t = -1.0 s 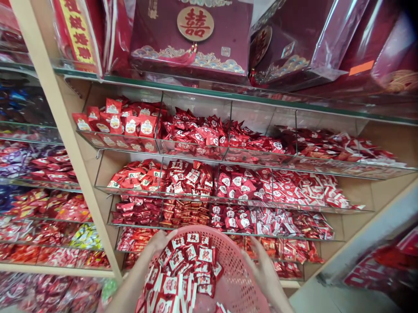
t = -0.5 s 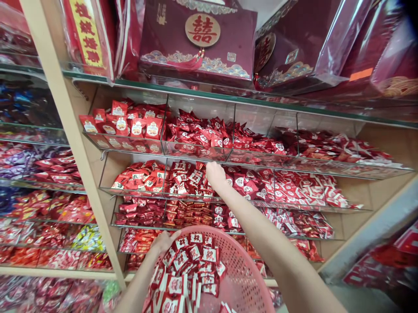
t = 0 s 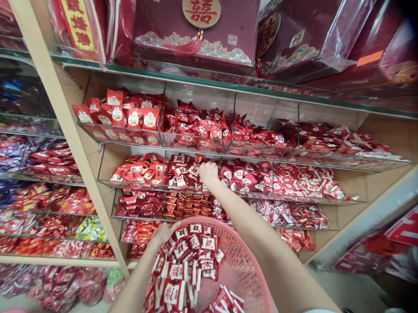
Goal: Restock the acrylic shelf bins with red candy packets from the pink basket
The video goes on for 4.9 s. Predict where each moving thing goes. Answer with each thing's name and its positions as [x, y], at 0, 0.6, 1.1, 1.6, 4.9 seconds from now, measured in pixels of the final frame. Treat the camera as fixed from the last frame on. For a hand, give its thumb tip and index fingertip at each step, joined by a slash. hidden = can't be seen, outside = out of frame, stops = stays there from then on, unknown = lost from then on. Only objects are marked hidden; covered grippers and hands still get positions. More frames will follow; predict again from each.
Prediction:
right hand: [202, 166]/[205, 166] [197, 205]/[196, 188] [189, 228]/[185, 222] [193, 232]/[190, 223] [191, 194]/[187, 193]

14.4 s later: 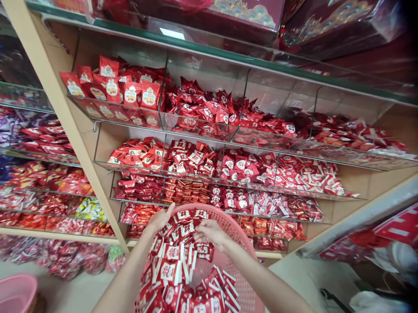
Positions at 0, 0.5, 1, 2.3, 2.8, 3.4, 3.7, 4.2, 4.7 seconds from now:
pink plastic basket: [199, 265] [197, 264] [201, 260] [200, 261] [201, 259] stops
red and white candy packet: hidden [186, 229] [195, 157] hidden hidden hidden hidden hidden hidden
right hand: [194, 228]/[199, 229] [181, 226]/[186, 228] [196, 170]/[194, 170] [191, 216]/[186, 204] [192, 227]/[189, 224] [190, 231]/[190, 225] [193, 233]/[190, 224] [195, 227]/[189, 224] [191, 229]/[191, 219]

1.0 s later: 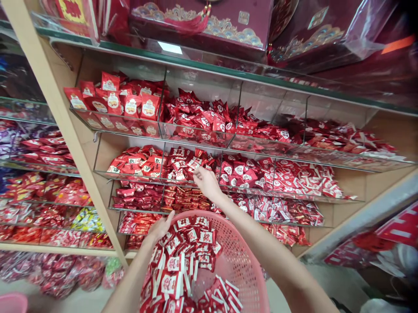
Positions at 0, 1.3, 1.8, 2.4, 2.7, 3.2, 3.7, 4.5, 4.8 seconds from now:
right hand: [195, 177]/[194, 177] [192, 224]/[186, 212] [193, 236]/[189, 233] [191, 239]/[190, 234] [194, 241]/[191, 232] [195, 235]/[189, 233] [192, 238]/[191, 226] [194, 175]/[190, 167] [194, 176]/[189, 166]

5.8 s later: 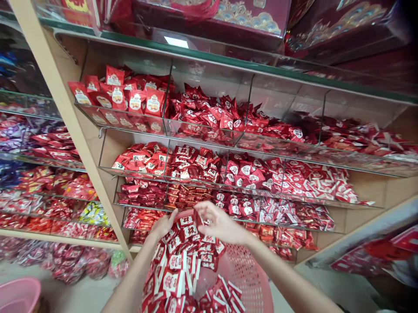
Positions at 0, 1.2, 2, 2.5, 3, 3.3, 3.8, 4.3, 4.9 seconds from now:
left hand: [177, 210]/[173, 220] [177, 210]/[174, 222] [177, 210]/[173, 221] [177, 210]/[173, 220] [185, 224]/[177, 219] [184, 223]/[177, 221] [184, 224]/[177, 221] stops
right hand: [201, 230]/[195, 210] [204, 240]/[200, 236] [207, 238]/[205, 235] [207, 237]/[203, 237] [202, 239]/[202, 234] [193, 237]/[191, 229] [190, 237]/[192, 229] [201, 227]/[200, 233] [198, 225]/[199, 233]

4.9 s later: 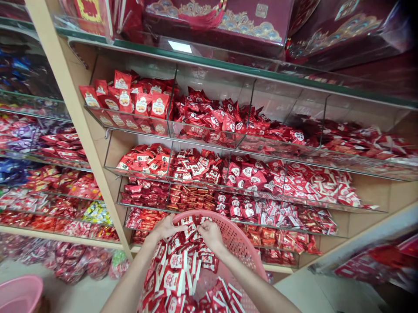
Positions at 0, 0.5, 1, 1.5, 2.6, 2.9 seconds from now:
red and white candy packet: [195, 230] [192, 231] [199, 174] [196, 165] hidden hidden
right hand: [200, 226]/[201, 234] [196, 232]/[197, 236] [199, 185]/[198, 185] [193, 172]/[197, 163] [223, 247]/[215, 232] [221, 257]/[210, 242]

